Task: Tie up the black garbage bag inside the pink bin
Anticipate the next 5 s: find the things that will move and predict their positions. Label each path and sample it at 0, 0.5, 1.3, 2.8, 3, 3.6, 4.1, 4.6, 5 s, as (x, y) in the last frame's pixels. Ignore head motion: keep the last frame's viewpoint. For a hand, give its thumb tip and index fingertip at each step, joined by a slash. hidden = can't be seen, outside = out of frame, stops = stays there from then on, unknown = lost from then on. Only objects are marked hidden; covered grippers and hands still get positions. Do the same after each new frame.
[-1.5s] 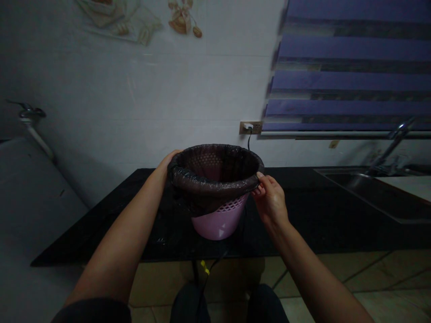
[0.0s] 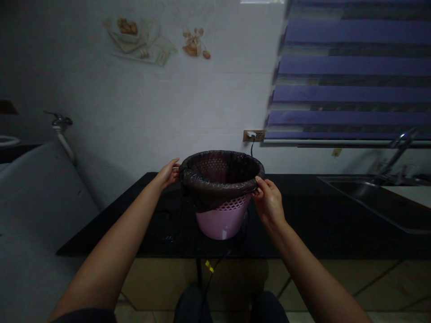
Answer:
left hand: (179, 160)/(179, 165) (179, 162)/(177, 172) (188, 167)/(185, 172) (188, 168)/(188, 170) stops
right hand: (255, 176)/(264, 181) (255, 177)/(264, 183) (255, 178)/(264, 182) (261, 178)/(263, 187) (262, 176)/(263, 184) (262, 176)/(265, 183) (264, 174)/(267, 179) stops

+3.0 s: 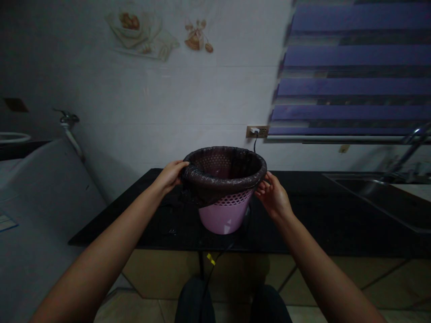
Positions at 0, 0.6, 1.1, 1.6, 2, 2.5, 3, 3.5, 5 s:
pink plastic waste bin: (224, 204) (224, 205) (224, 205) (224, 207) (224, 209) (223, 209) (222, 211) stops
black garbage bag: (224, 179) (224, 181) (224, 183) (224, 184) (224, 186) (224, 188) (223, 189) stops
right hand: (265, 171)/(266, 179) (265, 171)/(268, 178) (267, 169)/(270, 175) (269, 168)/(269, 171) (269, 167)/(269, 172) (267, 166)/(266, 169) unknown

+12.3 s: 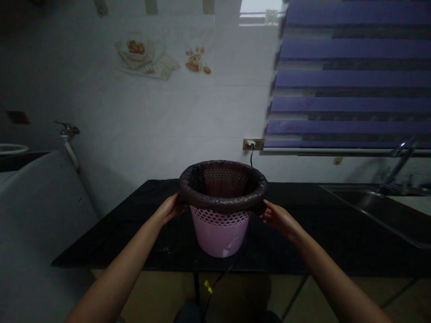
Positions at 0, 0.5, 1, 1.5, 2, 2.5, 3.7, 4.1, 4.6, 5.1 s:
left hand: (183, 192)/(186, 195) (182, 194)/(182, 196) (181, 192)/(184, 192) (176, 185)/(181, 185) (176, 187)/(179, 186) (175, 186)/(177, 184) (174, 183)/(176, 181) stops
right hand: (262, 200)/(262, 208) (264, 199)/(268, 204) (269, 196)/(274, 200) (271, 193)/(275, 196) (272, 191)/(276, 194) (274, 189)/(276, 190) (275, 186)/(275, 186) (275, 184)/(275, 184) (275, 183)/(277, 186) (275, 183)/(279, 185)

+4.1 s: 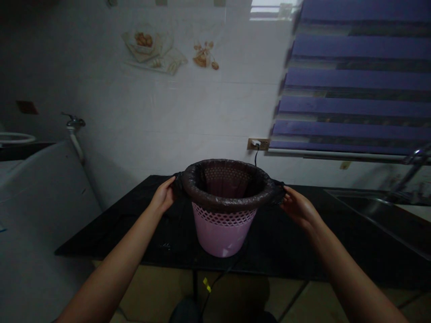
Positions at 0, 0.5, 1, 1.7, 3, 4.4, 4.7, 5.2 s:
left hand: (176, 179)/(179, 178) (176, 179)/(179, 178) (176, 178)/(177, 176) (176, 175)/(176, 172) (178, 167)/(176, 164) (177, 169)/(173, 170) (173, 171)/(172, 173) (168, 175)/(164, 171)

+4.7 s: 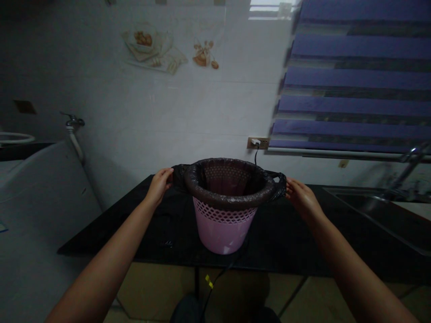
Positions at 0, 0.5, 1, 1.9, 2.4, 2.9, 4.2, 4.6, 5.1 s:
left hand: (175, 170)/(174, 172) (170, 173)/(166, 170) (178, 181)/(174, 173) (193, 194)/(196, 183) (194, 198)/(199, 187) stops
right hand: (283, 179)/(284, 179) (286, 181)/(287, 178) (280, 186)/(280, 181) (265, 197)/(264, 188) (262, 201)/(261, 191) stops

